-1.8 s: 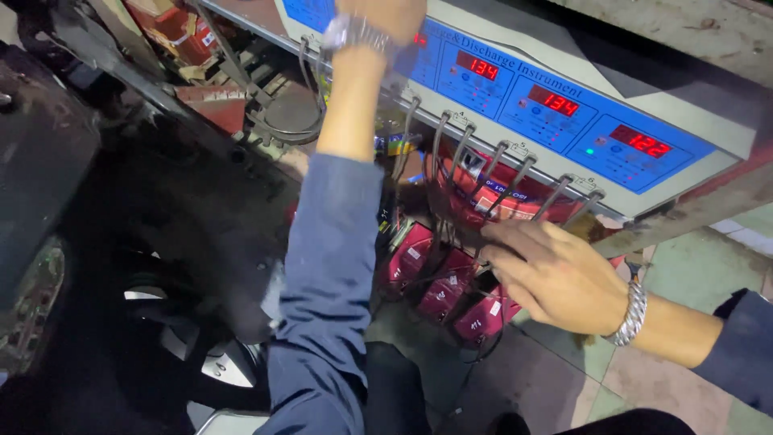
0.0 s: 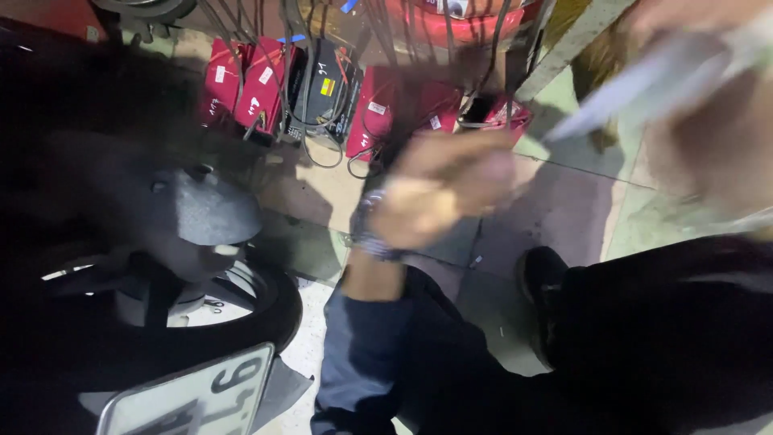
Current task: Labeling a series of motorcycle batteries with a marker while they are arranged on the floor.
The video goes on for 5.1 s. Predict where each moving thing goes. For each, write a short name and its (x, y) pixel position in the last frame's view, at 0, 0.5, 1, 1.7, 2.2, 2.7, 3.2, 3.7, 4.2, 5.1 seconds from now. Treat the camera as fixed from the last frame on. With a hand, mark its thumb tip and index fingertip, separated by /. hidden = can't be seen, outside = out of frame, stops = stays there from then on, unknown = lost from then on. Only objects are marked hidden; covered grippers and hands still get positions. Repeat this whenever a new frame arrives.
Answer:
white correction pen: (640, 82) (642, 72) (532, 139) (520, 146) (491, 151) (490, 148) (488, 150) (489, 149) (488, 150) (482, 158)
dark grey tester cable: (512, 79) (510, 92) (480, 107) (522, 109) (511, 109) (511, 112) (509, 115) stops
left hand: (451, 197)/(515, 144) (525, 135)/(492, 130) (454, 204)/(451, 203) (468, 187)/(461, 189) stops
right hand: (667, 62)/(635, 80) (603, 75)/(600, 64) (523, 139)/(506, 132) (494, 147)/(500, 148) (470, 154)/(476, 159) (463, 149)/(476, 155) (461, 151)/(473, 155) (461, 150)/(475, 155) (462, 147)/(473, 154) (462, 156)/(467, 162)

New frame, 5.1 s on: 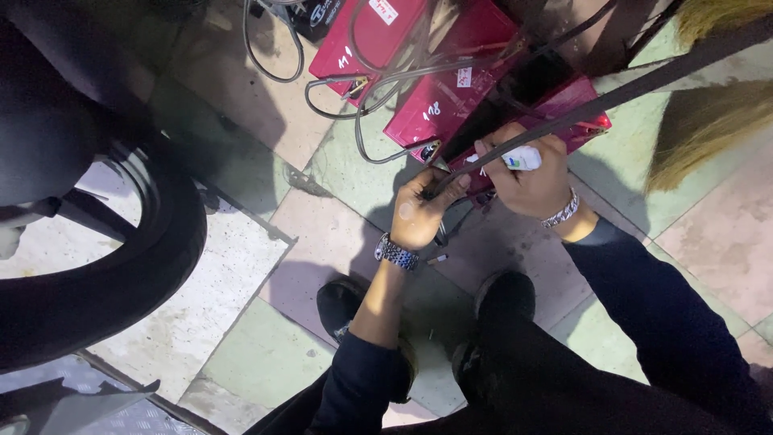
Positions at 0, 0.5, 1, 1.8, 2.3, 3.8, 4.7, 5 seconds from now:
white correction pen: (510, 158) (522, 177) (520, 174) (519, 173) (514, 164) (541, 143) (539, 142) (529, 149)
dark grey tester cable: (580, 112) (585, 121) (582, 128) (580, 124) (578, 131) (610, 56) (616, 13) (585, 53)
right hand: (484, 143)/(487, 153) (503, 161)/(516, 180) (497, 157)/(510, 173) (505, 164)/(516, 177) (485, 142)/(493, 157) (515, 133)/(519, 141) (515, 128)/(513, 143) (502, 135)/(503, 146)

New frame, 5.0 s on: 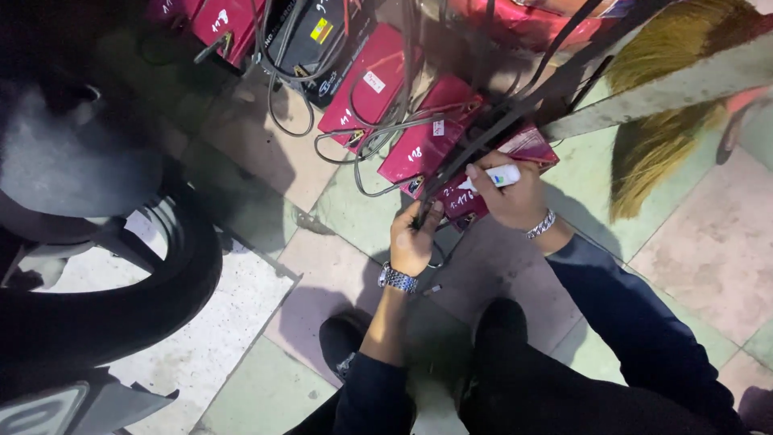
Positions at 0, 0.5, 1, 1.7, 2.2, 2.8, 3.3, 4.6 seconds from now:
white correction pen: (494, 178) (491, 178) (495, 178) (509, 178) (508, 169) (582, 181) (495, 201) (365, 35)
small green pen cap: (417, 222) (417, 222) (415, 224) (416, 225) (424, 214) (442, 192) (400, 176) hidden
dark grey tester cable: (525, 105) (518, 113) (520, 115) (520, 116) (592, 60) hidden hidden hidden
grey tester cable: hidden hidden hidden hidden hidden hidden (433, 136) (388, 134)
left hand: (440, 203)/(440, 217) (441, 205)/(439, 215) (441, 206)/(439, 216) (441, 206)/(439, 218) (444, 222)/(425, 226) (476, 170)/(489, 163) (420, 153)/(423, 149) (345, 134)/(350, 129)
right hand: (472, 168)/(474, 177) (470, 161)/(472, 176) (477, 162)/(479, 177) (492, 155)/(492, 178) (488, 161)/(489, 145) (569, 168)/(580, 144) (478, 193)/(480, 166) (387, 76)/(333, 30)

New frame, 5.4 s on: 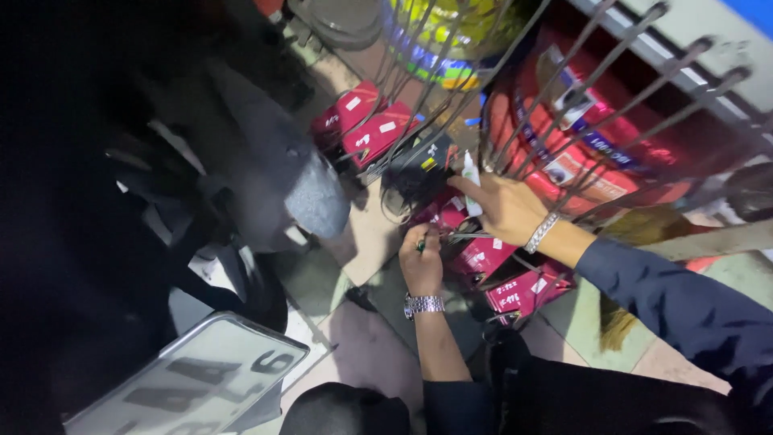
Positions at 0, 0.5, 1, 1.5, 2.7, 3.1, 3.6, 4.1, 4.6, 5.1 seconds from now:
white correction pen: (471, 185) (455, 208) (470, 195) (511, 186) (510, 281) (502, 278) (482, 255) (466, 239) (430, 166) (395, 94)
small green pen cap: (420, 243) (377, 249) (381, 227) (399, 253) (406, 250) (406, 251) (405, 250) (400, 254) (385, 269) (377, 273)
grey tester cable: (465, 236) (410, 225) (425, 226) (454, 235) (466, 231) (463, 232) (452, 231) (439, 233) (423, 219) (417, 222)
left hand: (432, 230)/(432, 226) (385, 238)/(386, 229) (390, 217)/(394, 211) (413, 241)/(412, 241) (422, 236)/(420, 236) (421, 237)/(420, 237) (418, 237)/(416, 237) (412, 241)/(409, 244) (397, 257)/(397, 259) (389, 258)/(390, 258)
right hand: (483, 208)/(455, 179) (466, 225)/(448, 209) (477, 214)/(462, 196) (519, 214)/(504, 190) (539, 320)/(499, 286) (519, 316)/(490, 285) (489, 281)/(467, 259) (470, 259)/(457, 241) (416, 82)/(413, 71) (408, 111)/(393, 84)

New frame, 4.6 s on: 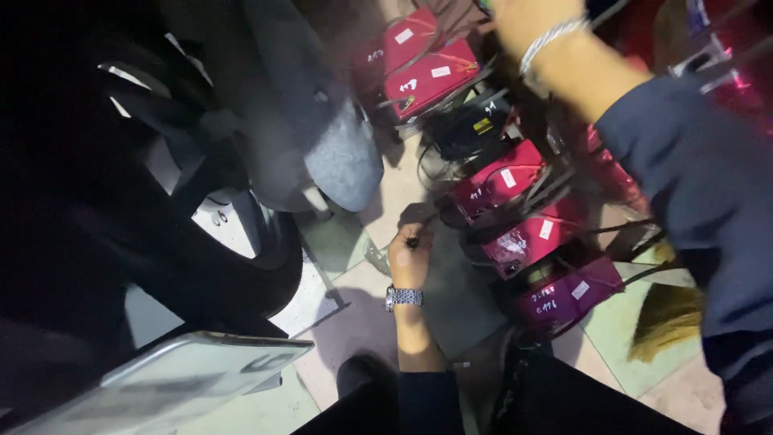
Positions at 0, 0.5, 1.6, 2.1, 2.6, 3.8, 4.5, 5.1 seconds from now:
white correction pen: (487, 134) (461, 35) (466, 52) (460, 52) (449, 66) (443, 68) (440, 72) (438, 72)
small green pen cap: (412, 242) (403, 245) hidden hidden (374, 122) stops
grey tester cable: (465, 193) (458, 196) (483, 230) hidden hidden hidden hidden hidden
left hand: (427, 231)/(427, 233) (419, 231)/(420, 231) (417, 206)/(413, 194) (393, 99)/(376, 100) (403, 104)/(387, 111) stops
right hand: (491, 21)/(489, 5) (474, 59)/(462, 21) (450, 71)/(458, 33) (452, 45)/(441, 42) (432, 67)/(431, 65) (425, 59)/(428, 67) (419, 64)/(424, 68) (419, 64)/(423, 66)

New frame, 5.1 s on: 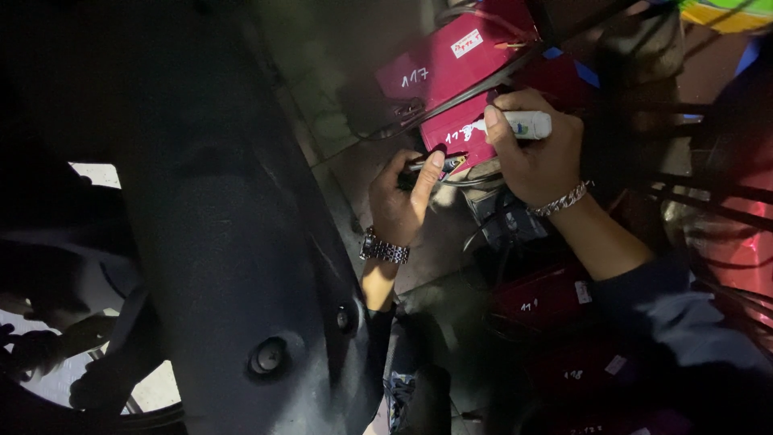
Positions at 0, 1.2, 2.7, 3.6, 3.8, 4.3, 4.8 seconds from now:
white correction pen: (516, 124) (516, 128) (498, 120) (484, 116) (476, 116) (489, 119) (488, 119)
right hand: (486, 108)/(493, 106) (487, 113)/(493, 123) (473, 103)/(474, 126) (457, 101)/(460, 118) (449, 102)/(455, 116) (465, 102)/(466, 125) (462, 100)/(464, 123)

